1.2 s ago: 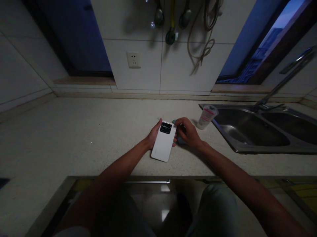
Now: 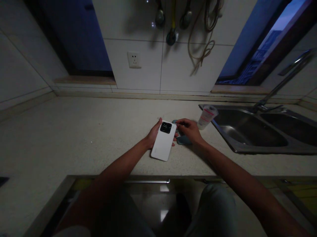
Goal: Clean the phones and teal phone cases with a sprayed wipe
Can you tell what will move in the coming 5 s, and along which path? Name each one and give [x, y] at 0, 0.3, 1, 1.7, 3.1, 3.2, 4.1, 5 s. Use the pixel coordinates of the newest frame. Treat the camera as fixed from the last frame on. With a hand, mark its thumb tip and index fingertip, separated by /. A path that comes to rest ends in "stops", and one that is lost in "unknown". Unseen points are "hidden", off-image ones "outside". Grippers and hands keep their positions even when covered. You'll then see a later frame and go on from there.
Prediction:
white smartphone: [164, 140] [164, 140] [164, 142] [152, 129] [144, 133] stops
small white wipe: hidden hidden hidden [173, 132] [175, 130] [180, 127] hidden [199, 134]
left hand: [161, 119]/[177, 128] [161, 119]/[177, 128] [161, 119]/[177, 130] [152, 112]/[160, 117] [156, 127]/[147, 122] [156, 126]/[147, 124] [162, 128]/[160, 121] [170, 139]/[171, 137]
right hand: [176, 125]/[176, 123] [176, 125]/[176, 124] [176, 126]/[175, 124] [176, 126]/[175, 124] [178, 124]/[177, 122] [182, 121]/[182, 118] [191, 122]/[190, 122] [174, 135]/[172, 135]

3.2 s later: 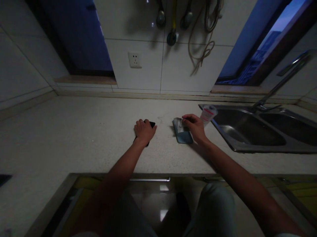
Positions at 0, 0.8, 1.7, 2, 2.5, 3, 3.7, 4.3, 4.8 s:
white smartphone: [145, 133] [144, 133] [144, 133] [144, 133] [147, 133] [151, 132] [158, 131] [163, 133] [167, 133]
teal phone case: [182, 132] [182, 132] [182, 132] [182, 132] [184, 130] [178, 133] [174, 132] [167, 130] [169, 130]
small white wipe: [180, 126] hidden [198, 133] stops
left hand: [156, 126]/[147, 123] [162, 127]/[160, 121] [170, 138]/[171, 136] [169, 135]/[170, 135] [154, 129]/[145, 123] [161, 125]/[151, 121] [156, 121]/[157, 121] [163, 120]/[161, 117] [163, 118]/[162, 120]
right hand: [183, 120]/[182, 118] [191, 122]/[190, 121] [174, 134]/[172, 134] [175, 133]/[174, 134] [188, 127]/[188, 125] [180, 127]/[178, 123] [172, 131]/[171, 127] [169, 131]/[167, 125] [166, 136]/[165, 123]

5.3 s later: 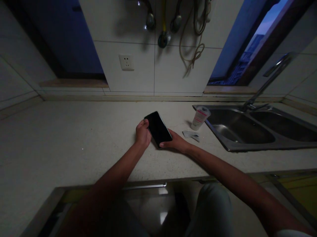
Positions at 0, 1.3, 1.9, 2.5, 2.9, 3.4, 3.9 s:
left hand: [150, 120]/[149, 121] [160, 126]/[148, 118] [164, 130]/[152, 116] [163, 129]/[151, 116] [161, 125]/[147, 115] [161, 121]/[159, 127] [157, 119]/[154, 130]
right hand: [160, 146]/[159, 133] [163, 149]/[155, 136] [164, 150]/[156, 136] [164, 149]/[157, 136] [165, 148]/[159, 136] [166, 144]/[164, 135] [166, 145]/[162, 135]

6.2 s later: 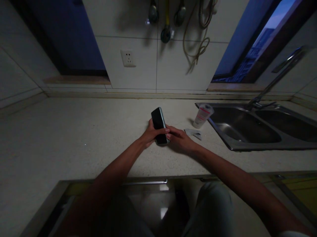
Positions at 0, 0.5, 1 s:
left hand: [169, 130]/[159, 119] [171, 131]/[162, 125] [169, 132]/[162, 126]

